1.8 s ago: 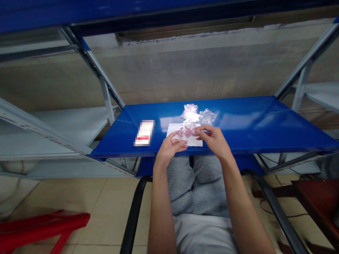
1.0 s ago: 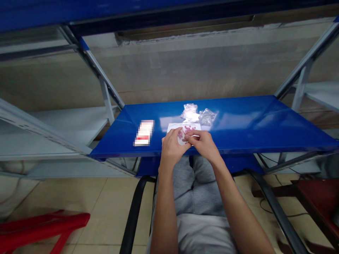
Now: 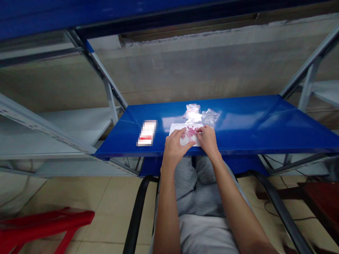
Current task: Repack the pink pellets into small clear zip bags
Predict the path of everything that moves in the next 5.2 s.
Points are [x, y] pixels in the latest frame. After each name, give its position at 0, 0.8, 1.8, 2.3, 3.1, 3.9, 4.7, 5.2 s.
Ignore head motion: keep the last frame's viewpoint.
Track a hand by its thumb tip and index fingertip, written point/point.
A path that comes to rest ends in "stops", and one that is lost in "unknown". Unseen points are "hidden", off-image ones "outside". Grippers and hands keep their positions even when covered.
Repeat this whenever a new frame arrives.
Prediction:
small clear zip bag: [184, 138] [185, 139] [181, 139] [184, 140] [185, 139] [194, 141] stops
left hand: [194, 143]/[188, 129] [195, 143]/[190, 130] [189, 141]/[185, 130] [191, 142]/[188, 131] [195, 142]/[189, 128] [198, 151]/[196, 140] [193, 145]/[195, 140] [188, 130]/[187, 131]
right hand: [198, 132]/[196, 133] [201, 131]/[197, 130] [195, 131]/[193, 132] [188, 135]/[186, 137] [191, 139]/[192, 139] [197, 130]/[199, 126] [198, 129]/[200, 128] [196, 132]/[198, 132]

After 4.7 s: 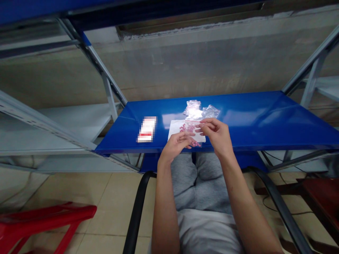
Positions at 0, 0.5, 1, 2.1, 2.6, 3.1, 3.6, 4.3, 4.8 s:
small clear zip bag: [193, 136] [194, 134] [191, 134] [193, 135] [193, 137] [200, 136] [207, 131] [226, 123] [231, 118]
left hand: [194, 141]/[196, 136] [188, 126]/[188, 127] [186, 127]/[186, 129] [191, 130]/[190, 132] [189, 128]/[189, 132] [196, 128]/[194, 132] [202, 126]/[200, 124] [219, 128]/[217, 120] [226, 124]/[224, 116]
right hand: [199, 125]/[201, 124] [197, 127]/[199, 128] [195, 128]/[198, 130] [194, 130]/[194, 134] [191, 132]/[189, 133] [197, 129]/[196, 133] [213, 122]/[213, 131] [223, 127]/[226, 126] [236, 123]/[236, 119]

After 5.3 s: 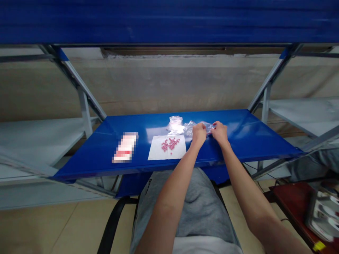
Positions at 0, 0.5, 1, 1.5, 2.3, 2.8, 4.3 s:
small clear zip bag: hidden [195, 128] [195, 127] [189, 144] [184, 150] stops
left hand: [203, 130]/[207, 129] [190, 128]/[189, 126] [188, 128]/[190, 123] [184, 146]/[181, 135] [176, 150]/[175, 150] [179, 149]/[179, 152] [185, 154]/[183, 151]
right hand: [214, 130]/[213, 125] [203, 128]/[201, 127] [196, 133]/[196, 128] [187, 145]/[186, 141] [184, 149]/[185, 145] [186, 145]/[186, 142] [183, 155]/[182, 141]

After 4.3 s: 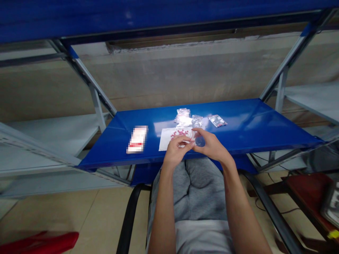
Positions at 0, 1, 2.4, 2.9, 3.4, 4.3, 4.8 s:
left hand: [194, 143]/[192, 141] [178, 142]/[177, 140] [175, 140]/[176, 138] [174, 141]/[175, 141] [174, 141]/[175, 141] [173, 140]/[175, 140] [185, 140]/[185, 139]
right hand: [192, 145]/[191, 131] [190, 145]/[192, 132] [185, 148]/[186, 135] stops

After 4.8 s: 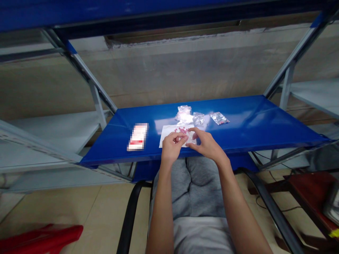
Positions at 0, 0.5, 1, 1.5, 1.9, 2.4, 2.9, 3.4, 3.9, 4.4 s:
left hand: [186, 137]/[187, 137] [178, 137]/[180, 134] [175, 139]/[175, 139] [183, 138]/[183, 137] [183, 137]/[185, 135] [176, 137]/[177, 135] [177, 135]/[178, 136] [189, 137]/[190, 135] [172, 135]/[173, 133] [172, 136]/[174, 136]

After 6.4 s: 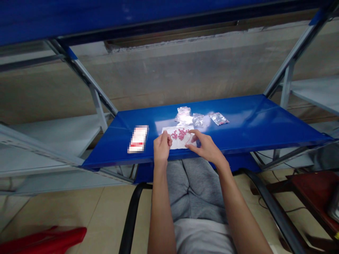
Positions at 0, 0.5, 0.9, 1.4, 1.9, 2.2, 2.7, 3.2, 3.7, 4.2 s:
left hand: [167, 129]/[170, 141] [181, 136]/[179, 134] [186, 140]/[182, 136] [186, 139]/[182, 136] [184, 138]/[181, 138] [188, 141]/[183, 139] [186, 138]/[184, 140] [188, 138]/[184, 140] [188, 137]/[183, 141] [192, 137]/[188, 140]
right hand: [186, 146]/[187, 134] [184, 147]/[184, 134] [183, 148]/[183, 134] [181, 148]/[182, 136] [185, 141]/[189, 130] [186, 140]/[190, 130] [189, 139]/[191, 133] [195, 134]/[197, 137] [192, 137]/[191, 137] [192, 136]/[192, 140]

